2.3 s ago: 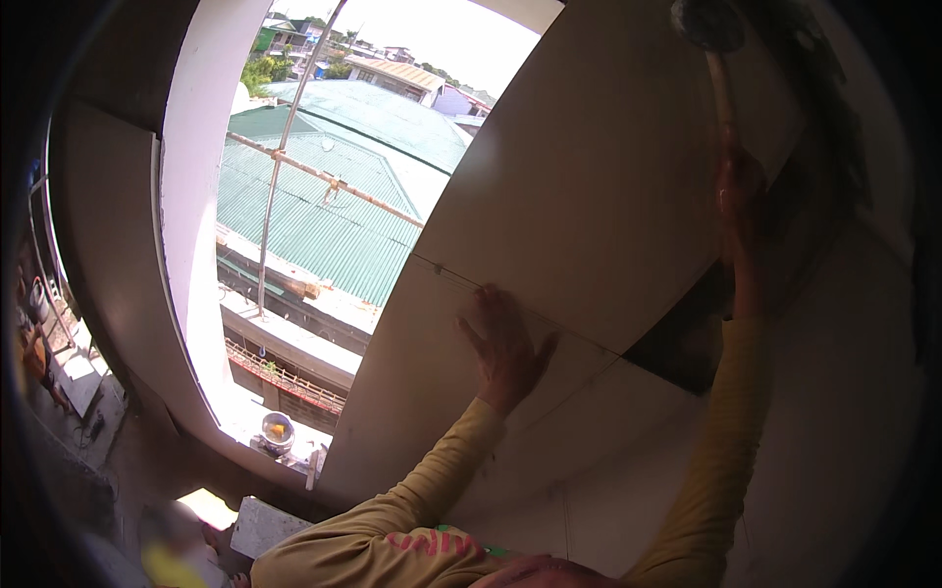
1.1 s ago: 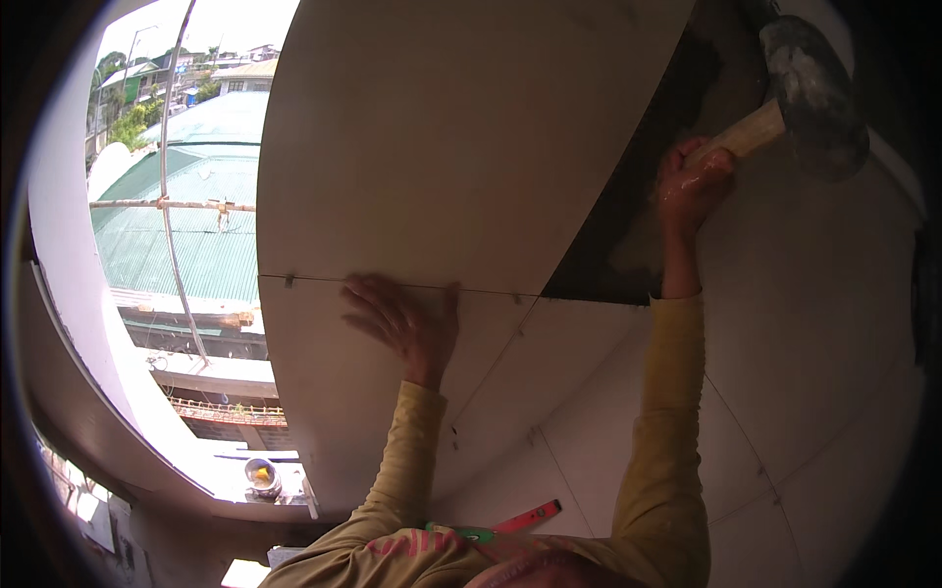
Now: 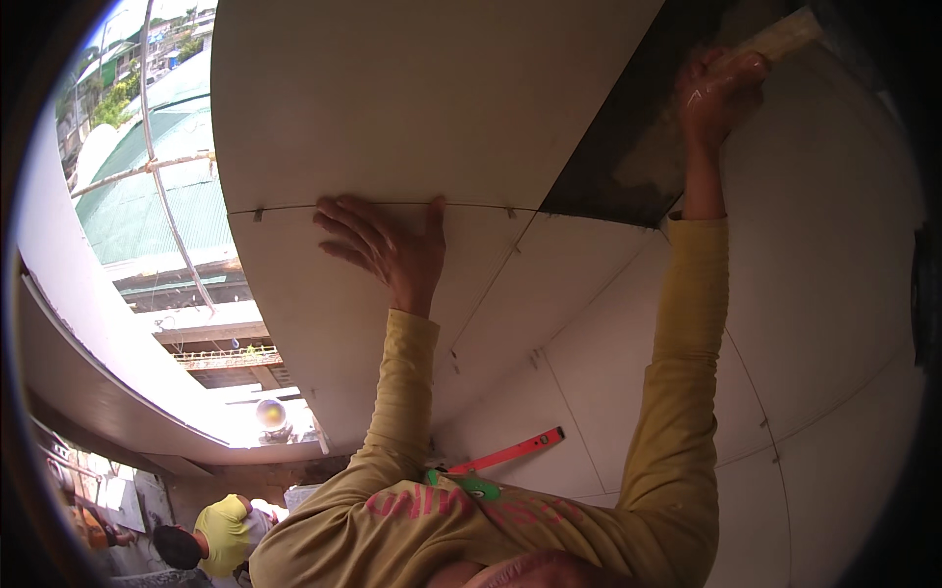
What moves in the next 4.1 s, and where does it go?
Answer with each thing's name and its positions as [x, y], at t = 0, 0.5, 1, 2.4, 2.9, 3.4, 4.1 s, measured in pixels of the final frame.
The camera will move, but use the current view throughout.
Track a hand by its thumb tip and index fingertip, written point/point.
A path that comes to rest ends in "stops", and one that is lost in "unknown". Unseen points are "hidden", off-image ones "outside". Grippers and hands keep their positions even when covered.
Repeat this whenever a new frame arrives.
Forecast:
black rubber mallet with wooden handle: [787, 34] [770, 11] outside outside hidden hidden hidden
right hand: [736, 45]/[689, 53] [684, 9]/[673, 53] outside/[657, 11] [529, 13]/[557, 26] outside unknown

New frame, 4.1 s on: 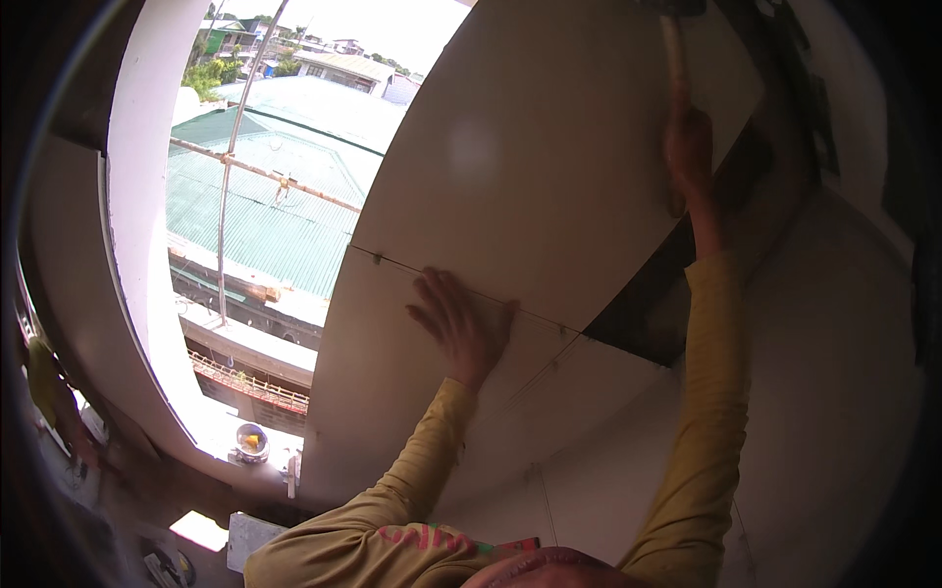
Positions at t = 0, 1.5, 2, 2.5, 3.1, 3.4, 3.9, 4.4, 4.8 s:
black rubber mallet with wooden handle: [674, 51] [783, 171] [748, 183] [714, 203] [752, 143] [717, 124] [730, 45] [655, 42] [707, 29]
right hand: [697, 90]/[686, 112] [756, 215]/[719, 224] [729, 234]/[703, 262] [701, 245]/[686, 277] [735, 178]/[713, 211] [717, 169]/[696, 202] [719, 92]/[709, 141] [680, 74]/[675, 123] [694, 82]/[685, 132]

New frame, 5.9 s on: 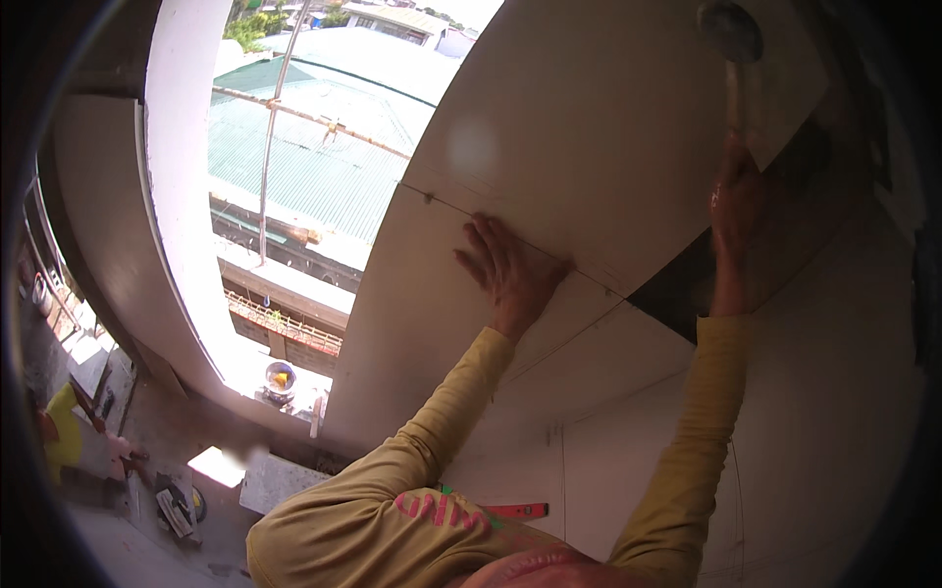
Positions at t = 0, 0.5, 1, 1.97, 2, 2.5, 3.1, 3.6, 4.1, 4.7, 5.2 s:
black rubber mallet with wooden handle: [734, 88] [792, 144] [843, 189] [789, 183] [777, 178] [820, 235] [825, 238] [809, 164] [802, 259] [465, 491] [526, 445]
left hand: [569, 263]/[487, 218] [555, 276]/[475, 236] [540, 271]/[459, 234] [547, 282]/[470, 246] [545, 280]/[468, 245] [545, 282]/[466, 246] [545, 281]/[464, 245] [542, 273]/[463, 237] [538, 275]/[470, 237] [465, 295]/[450, 245] [479, 282]/[448, 233]
right hand: [731, 136]/[724, 153] [793, 187]/[774, 191] [795, 194]/[764, 199] [762, 206]/[749, 223] [767, 203]/[748, 222] [781, 237]/[752, 243] [793, 237]/[760, 234] [792, 214]/[753, 224] [778, 281]/[742, 289] [450, 506]/[449, 515] [508, 450]/[504, 455]

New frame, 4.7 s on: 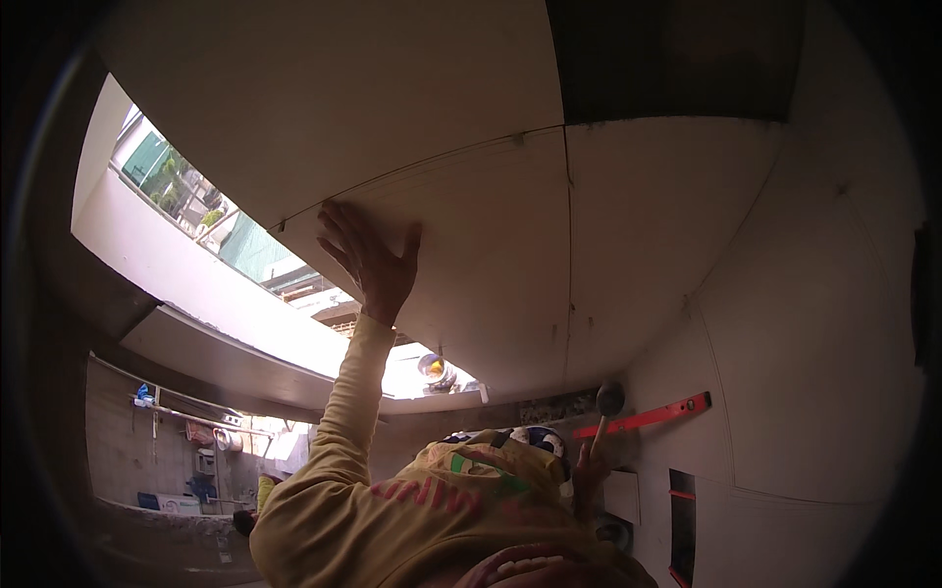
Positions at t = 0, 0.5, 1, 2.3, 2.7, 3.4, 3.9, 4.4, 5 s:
black rubber mallet with wooden handle: [603, 420] [631, 355] [508, 73] [444, 98] [514, 97] [521, 159] [445, 107] [435, 76] [370, 106]
left hand: [416, 229]/[337, 208] [407, 210]/[318, 204] [415, 163]/[312, 196] [415, 161]/[302, 211] [410, 161]/[300, 212] [406, 161]/[302, 208] [411, 161]/[305, 206] [411, 158]/[306, 208] [423, 157]/[315, 201]
right hand: [587, 444]/[592, 454] [602, 372]/[610, 375] [537, 138]/[497, 173] [476, 169]/[471, 198] [517, 200]/[486, 202] [503, 223]/[477, 211] [461, 176]/[462, 192] [456, 144]/[458, 183] [399, 152]/[425, 182]

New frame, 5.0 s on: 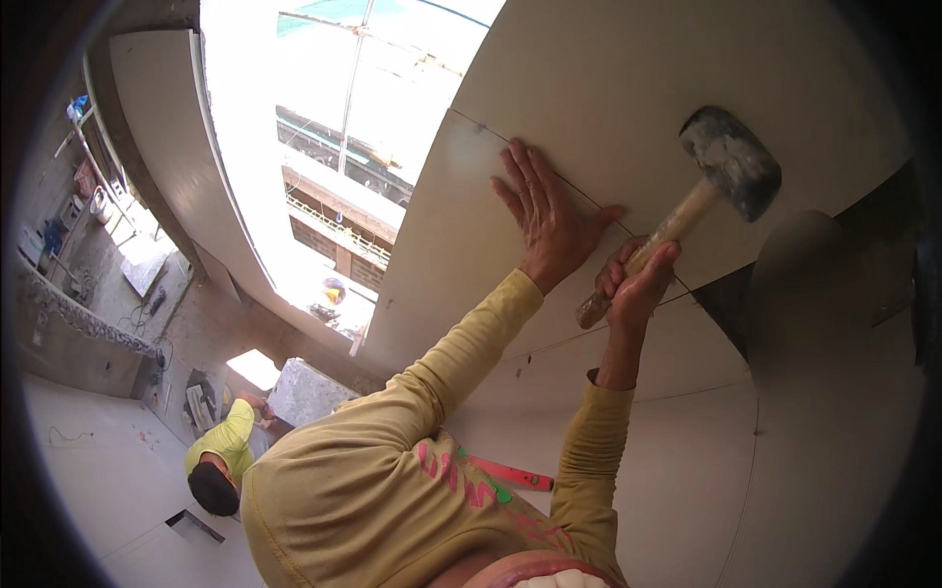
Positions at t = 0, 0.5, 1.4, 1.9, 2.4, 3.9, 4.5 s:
black rubber mallet with wooden handle: [692, 207] [709, 246] [697, 243] [746, 328] [695, 236] [742, 323] [749, 376]
left hand: [616, 216]/[527, 151] [611, 212]/[521, 151] [617, 215]/[528, 153] [613, 207]/[520, 145] [612, 214]/[524, 152] [605, 208]/[532, 145] [635, 242]/[560, 161]
right hand: [701, 276]/[642, 262] [695, 306]/[640, 281] [693, 314]/[639, 285] [701, 340]/[646, 297] [691, 297]/[633, 278] [697, 347]/[655, 311] [716, 390]/[675, 357]

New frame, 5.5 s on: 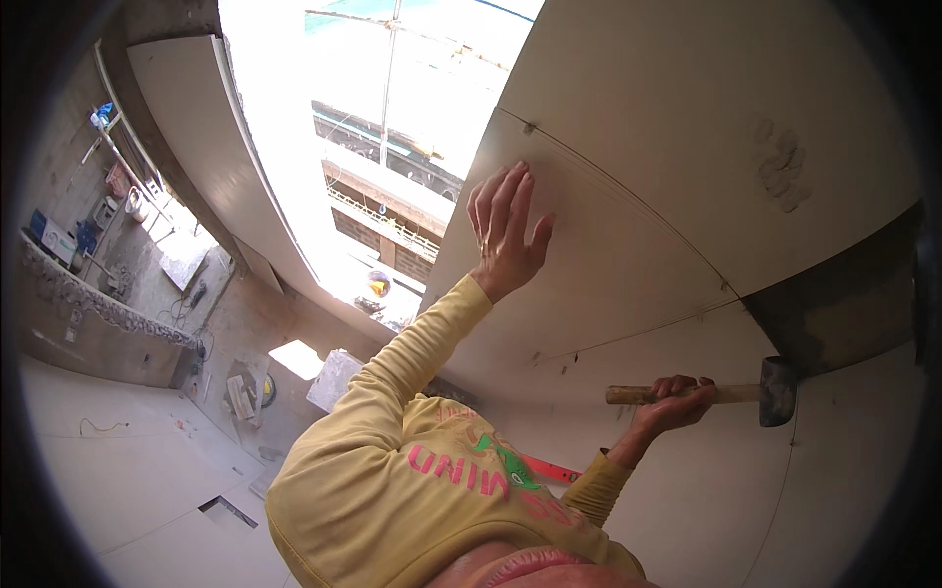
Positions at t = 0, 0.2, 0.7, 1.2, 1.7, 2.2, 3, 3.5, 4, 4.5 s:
black rubber mallet with wooden handle: [739, 392] [734, 387] [726, 390] [693, 401] [657, 405] [657, 395] [684, 387] [673, 382] [661, 377] [653, 387]
left hand: [555, 218]/[527, 171] [467, 146]/[456, 116] [480, 119]/[499, 106] [452, 85]/[472, 76] [459, 61]/[453, 55] [463, 77]/[463, 66] [489, 120]/[507, 95] [506, 109]/[517, 82] [505, 78]/[508, 61] [497, 79]/[493, 68]
right hand: [722, 387]/[701, 378] [716, 381]/[696, 377] [702, 379]/[685, 375] [668, 384]/[661, 384] [638, 391]/[632, 391] [632, 386]/[629, 387] [654, 377]/[646, 379] [640, 372]/[637, 373] [633, 373]/[630, 369] [628, 394]/[625, 383]

